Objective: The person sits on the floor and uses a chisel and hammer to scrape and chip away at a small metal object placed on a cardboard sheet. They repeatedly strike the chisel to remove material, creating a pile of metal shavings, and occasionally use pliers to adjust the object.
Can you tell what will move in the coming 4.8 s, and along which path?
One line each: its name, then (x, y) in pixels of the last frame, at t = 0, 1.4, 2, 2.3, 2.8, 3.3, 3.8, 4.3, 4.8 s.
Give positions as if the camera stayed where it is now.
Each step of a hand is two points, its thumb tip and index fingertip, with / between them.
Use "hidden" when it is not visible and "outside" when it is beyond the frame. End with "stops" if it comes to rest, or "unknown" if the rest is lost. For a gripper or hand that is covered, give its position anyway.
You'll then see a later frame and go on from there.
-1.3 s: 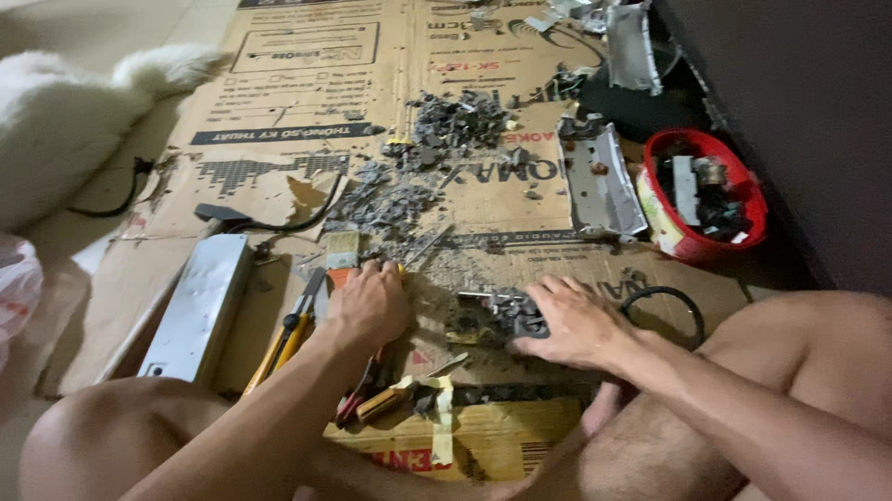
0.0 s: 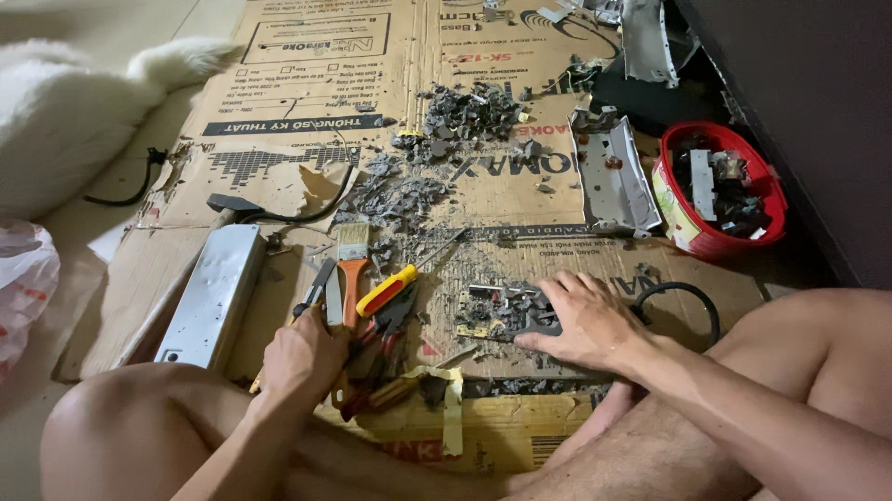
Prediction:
wooden-handled flat screwdriver: (420, 377) hidden hidden hidden hidden hidden hidden (485, 288) hidden
left hand: (346, 335)/(326, 336) (472, 331)/(464, 339) (489, 311)/(480, 324) (478, 304)/(476, 319) (491, 295)/(487, 310) (552, 317)/(537, 321) (482, 355)/(475, 329) (479, 308)/(477, 309) (478, 319)/(486, 331)
right hand: (510, 341)/(535, 289) (509, 334)/(534, 289) (513, 338)/(534, 291) (554, 312)/(537, 292) (513, 337)/(537, 304) (546, 324)/(545, 305) (521, 332)/(534, 286) (516, 339)/(538, 291) (528, 330)/(536, 289)

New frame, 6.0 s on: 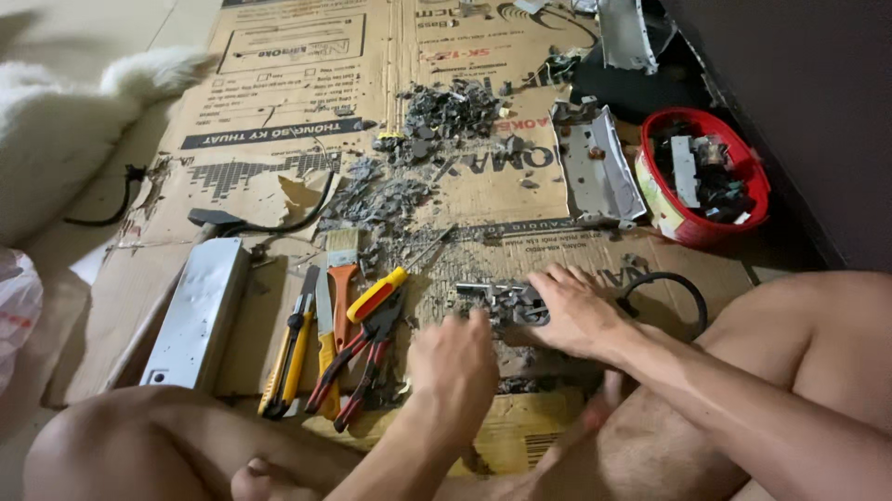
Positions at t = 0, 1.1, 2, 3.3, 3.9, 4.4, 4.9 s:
wooden-handled flat screwdriver: hidden (412, 359) (422, 358) (441, 364) hidden hidden hidden
strip of pale yellow tape: hidden hidden (462, 324) (467, 336) (464, 326) (441, 325) (410, 309)
gray potted circuit module with black cable: (530, 308) (531, 318) (531, 318) (530, 319) (526, 324) stops
left hand: (475, 358)/(463, 348) (417, 376)/(421, 379) (430, 369)/(414, 361) (444, 378)/(445, 351) (452, 350)/(458, 369) (410, 355)/(414, 356) (409, 363)/(409, 353)
right hand: (515, 334)/(521, 285) (456, 380)/(471, 398) (492, 332)/(486, 290) (539, 358)/(533, 290) (515, 361)/(506, 292) (513, 360)/(508, 290) (509, 356)/(512, 293)

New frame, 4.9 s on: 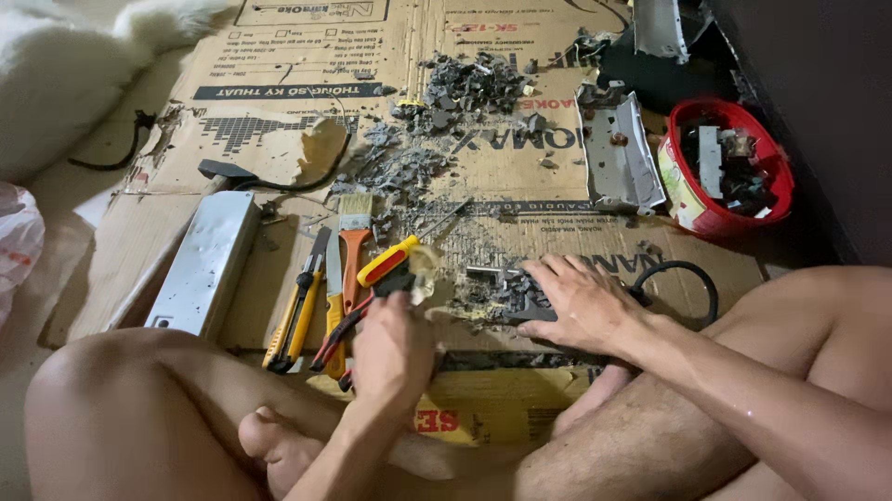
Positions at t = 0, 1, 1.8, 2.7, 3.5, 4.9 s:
left hand: (420, 326)/(418, 317) (477, 332)/(484, 346) (478, 321)/(490, 328) (531, 323)/(525, 335) (485, 327)/(490, 330) (482, 327)/(488, 332)
right hand: (519, 327)/(526, 267) (525, 329)/(523, 271) (511, 330)/(524, 276) (554, 296)/(535, 275) (520, 334)/(538, 280) (524, 331)/(539, 285)

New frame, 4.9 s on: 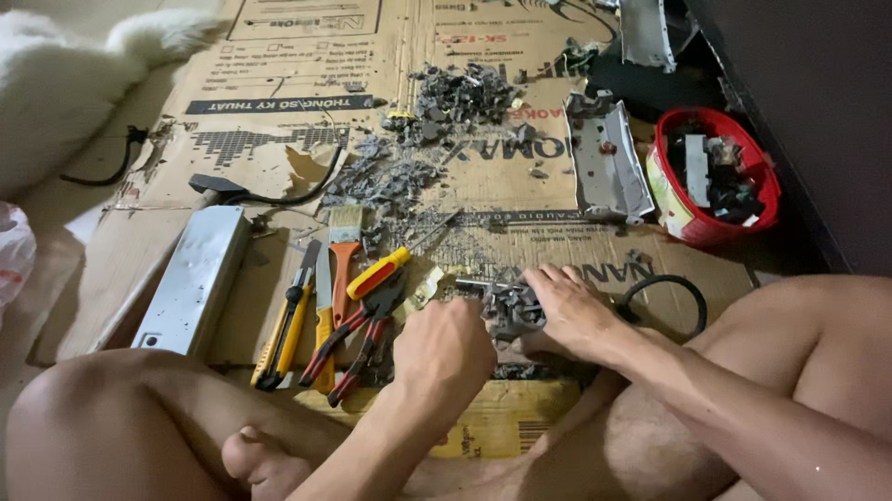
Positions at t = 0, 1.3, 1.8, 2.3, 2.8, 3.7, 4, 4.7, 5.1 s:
wooden-handled flat screwdriver: hidden hidden hidden hidden hidden hidden (435, 333) (404, 350) (404, 350)
left hand: (469, 338)/(476, 343) (556, 313)/(542, 319) (484, 321)/(486, 323) (474, 326)/(486, 330) (501, 318)/(500, 322) (507, 336)/(500, 350) (445, 342)/(448, 344) (351, 306)/(356, 293) (348, 304)/(331, 305)
right hand: (515, 340)/(530, 293) (526, 321)/(525, 299) (513, 344)/(528, 289) (510, 340)/(526, 290) (533, 293)/(528, 279) (536, 309)/(531, 290) (486, 312)/(498, 279) (481, 304)/(496, 291) (486, 304)/(501, 294)

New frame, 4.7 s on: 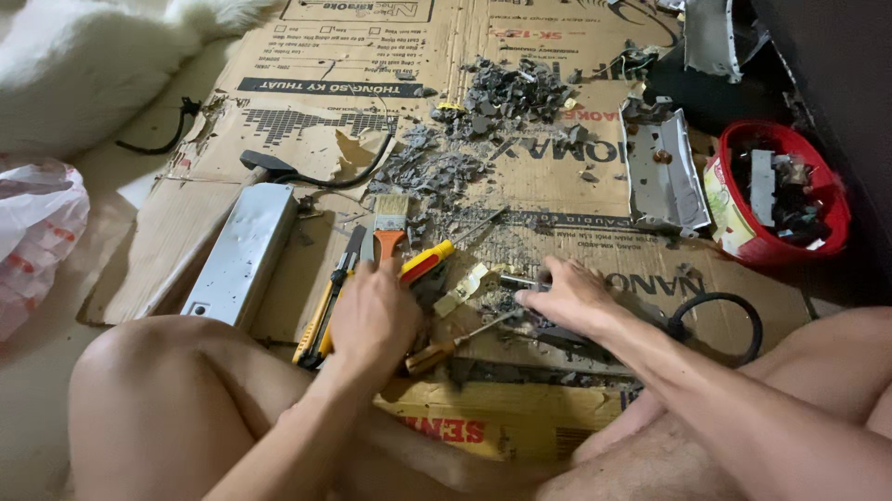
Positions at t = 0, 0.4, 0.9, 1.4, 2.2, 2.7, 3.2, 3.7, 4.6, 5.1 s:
red and black pliers: (418, 296) (418, 296) (434, 306) (496, 325) (475, 348) (459, 337) (490, 342) (494, 356) (498, 372) (512, 370)
gray potted circuit module with black cable: (564, 320) (568, 320) (575, 323) (568, 311) (571, 312) (571, 308) (573, 328) (570, 337) (558, 337) (557, 340)
left hand: (396, 297)/(400, 283) (391, 294)/(373, 293) (437, 327)/(401, 311) (463, 344)/(450, 353) (476, 355)/(475, 344) (495, 317)/(483, 321) (501, 355)/(481, 360) (461, 381)/(459, 389) (468, 359)/(446, 361) (499, 363)/(475, 361)
right hand: (523, 307)/(538, 294) (530, 307)/(542, 298) (518, 309)/(548, 293) (560, 345)/(566, 284) (556, 338)/(567, 286) (552, 326)/(565, 285) (546, 359)/(565, 298) (541, 373)/(557, 290) (535, 368)/(545, 304) (542, 364)/(545, 306)

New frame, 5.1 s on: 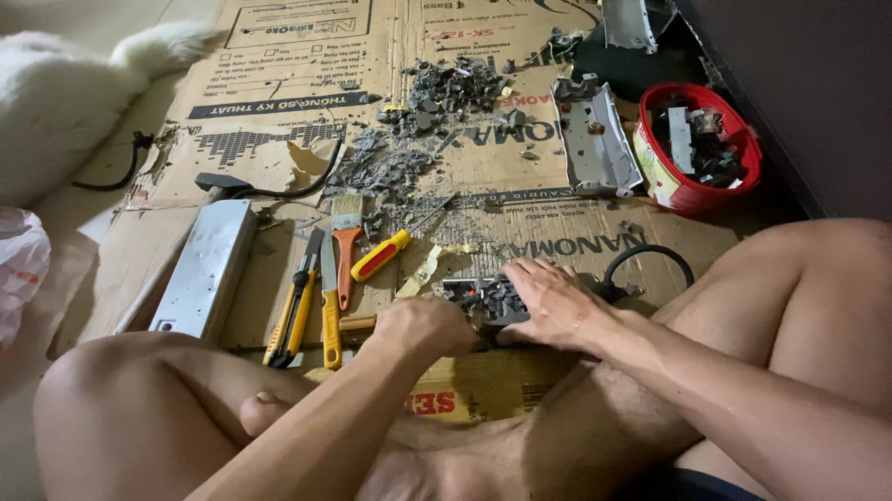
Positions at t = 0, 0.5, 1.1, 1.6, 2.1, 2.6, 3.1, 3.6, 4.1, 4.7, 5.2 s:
wooden-handled flat screwdriver: (371, 323) (371, 323) (371, 323) (371, 323) (371, 323) (371, 323) (435, 308) hidden hidden hidden hidden
red and black pliers: (470, 335) (393, 333) (426, 317) (434, 298) (390, 293) (328, 315) (339, 305) stops
small orange and black component: (481, 275) (481, 275) (469, 291) (530, 246) (597, 197) (658, 178) (722, 158) stops
left hand: (462, 335)/(442, 338) (424, 310)/(414, 312) (420, 341)/(404, 341) (441, 325)/(423, 317) (390, 307)/(372, 294) (386, 298)/(390, 280) (432, 333)/(432, 322) (453, 309)/(462, 318) (453, 305)/(456, 314) (476, 320)/(482, 332) (464, 287)/(462, 303)
right hand: (504, 330)/(501, 277) (503, 326)/(503, 282) (497, 332)/(503, 276) (503, 280)/(495, 275) (596, 199)/(595, 202) (666, 164)/(678, 141) (500, 321)/(505, 267) (525, 302)/(503, 274) (524, 298)/(497, 271) (527, 297)/(507, 278) (501, 319)/(511, 277)

